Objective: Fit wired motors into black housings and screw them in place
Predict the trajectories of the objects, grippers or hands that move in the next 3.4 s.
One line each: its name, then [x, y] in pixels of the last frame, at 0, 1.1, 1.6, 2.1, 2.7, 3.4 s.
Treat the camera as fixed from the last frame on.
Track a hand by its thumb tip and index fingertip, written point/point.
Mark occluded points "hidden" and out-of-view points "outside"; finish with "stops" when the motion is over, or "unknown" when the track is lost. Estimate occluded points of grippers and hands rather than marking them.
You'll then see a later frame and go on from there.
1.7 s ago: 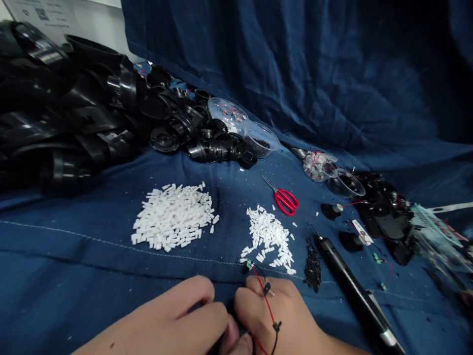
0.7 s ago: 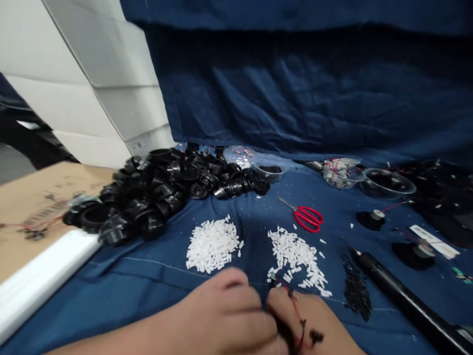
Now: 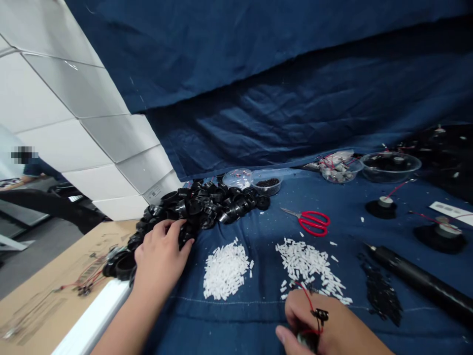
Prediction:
small motor with red and black wires: [307, 340] [311, 284] [313, 278] [322, 279] [306, 337] [299, 341]
round black plastic housing: [185, 235] [303, 334] [301, 340] [301, 340] outside outside
left hand: [187, 235]/[183, 222] outside unknown
right hand: [290, 329]/[302, 334] [302, 262]/[315, 278] [303, 254]/[316, 268] [296, 275]/[314, 281] [277, 348]/[307, 347] outside/[298, 348]

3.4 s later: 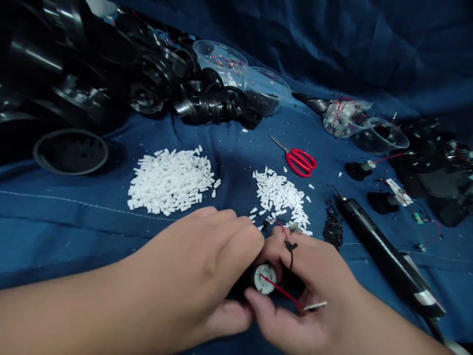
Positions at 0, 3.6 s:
small motor with red and black wires: [265, 278] [220, 272]
round black plastic housing: [248, 281] [227, 276]
left hand: [247, 296]/[250, 271] [279, 337]/[274, 242]

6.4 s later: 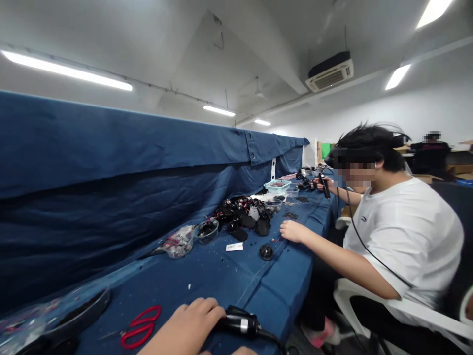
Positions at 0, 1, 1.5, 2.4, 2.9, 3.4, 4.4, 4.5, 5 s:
black electric screwdriver: [228, 329] [238, 335] [238, 341] [239, 345] [243, 335] [246, 329] [249, 328] [252, 329] [257, 324]
tiny black screw: hidden hidden hidden hidden hidden outside outside outside [198, 336]
right hand: [278, 206]/[273, 204] [252, 301]/[247, 301] [245, 313]/[247, 313] [245, 314]/[247, 313] [249, 309]/[248, 307] [253, 304]/[252, 305] [262, 304]/[258, 304] [264, 305]/[259, 305] [272, 306]/[267, 305]

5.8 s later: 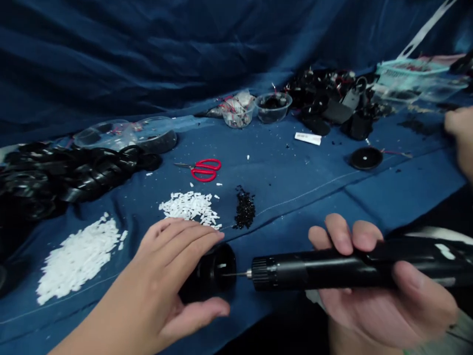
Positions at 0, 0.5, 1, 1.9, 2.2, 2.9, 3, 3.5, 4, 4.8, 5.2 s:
round black plastic housing: [214, 273] [220, 272] [220, 274] [228, 275] [227, 275] [228, 274] [227, 274] [228, 274] [227, 273] [227, 275] [216, 271]
black electric screwdriver: [355, 268] [344, 255] [335, 261] [343, 233] [338, 236] [324, 243] [324, 243] [326, 241] [326, 243] [329, 242] [346, 255]
left hand: [226, 300]/[226, 242] [226, 299]/[234, 240] [226, 298]/[236, 243] [234, 299]/[234, 253] [235, 298]/[231, 253] [233, 300]/[229, 254] [233, 298]/[230, 253] [232, 298]/[229, 251] [231, 298]/[229, 254] [233, 299]/[229, 254] [219, 285]/[211, 243]
right hand: [413, 264]/[365, 249] [381, 253]/[342, 247] [388, 269]/[346, 264] [347, 232]/[353, 214] [342, 233]/[351, 221] [331, 244]/[338, 233] [332, 243]/[338, 232] [337, 244]/[341, 232] [336, 249]/[343, 238] [352, 245]/[350, 231] [394, 256]/[354, 238]

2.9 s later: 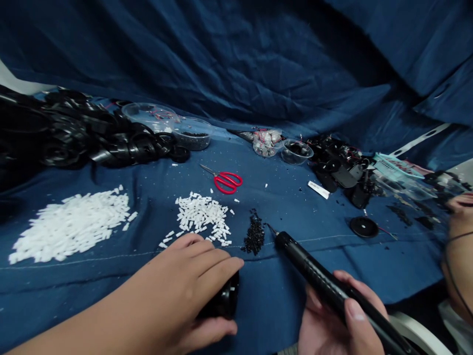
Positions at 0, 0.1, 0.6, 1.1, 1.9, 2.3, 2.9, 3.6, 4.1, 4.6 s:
black electric screwdriver: [336, 293] [336, 293] [334, 293] [337, 294] [341, 294] [357, 312] [353, 318] [353, 318] [354, 320] [348, 320]
left hand: [234, 327]/[247, 273] [235, 325]/[248, 272] [232, 325]/[247, 270] [233, 325]/[247, 273] [235, 326]/[248, 273] [234, 303]/[242, 256] [237, 306]/[252, 291] [234, 295]/[248, 298] [239, 298]/[251, 290] [236, 309]/[251, 265]
right hand: [345, 297]/[351, 288] [346, 296]/[351, 287] [345, 299]/[349, 288] [347, 303]/[355, 294] [365, 304]/[364, 289] [406, 326]/[365, 297] [411, 330]/[371, 303] [408, 329]/[375, 303] [411, 334]/[369, 304] [398, 331]/[368, 310]

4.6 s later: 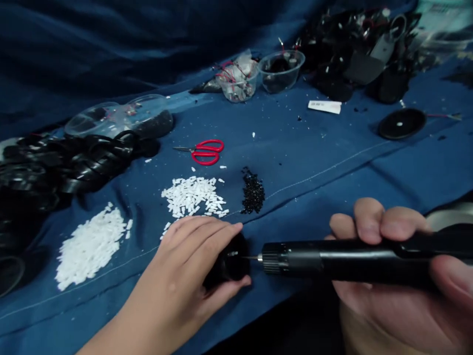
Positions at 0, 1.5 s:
round black plastic housing: [229, 260] [243, 268]
black electric screwdriver: [366, 259] [370, 248]
left hand: [242, 272]/[243, 230] [247, 283]/[255, 238]
right hand: [449, 262]/[396, 241] [450, 231]/[393, 237]

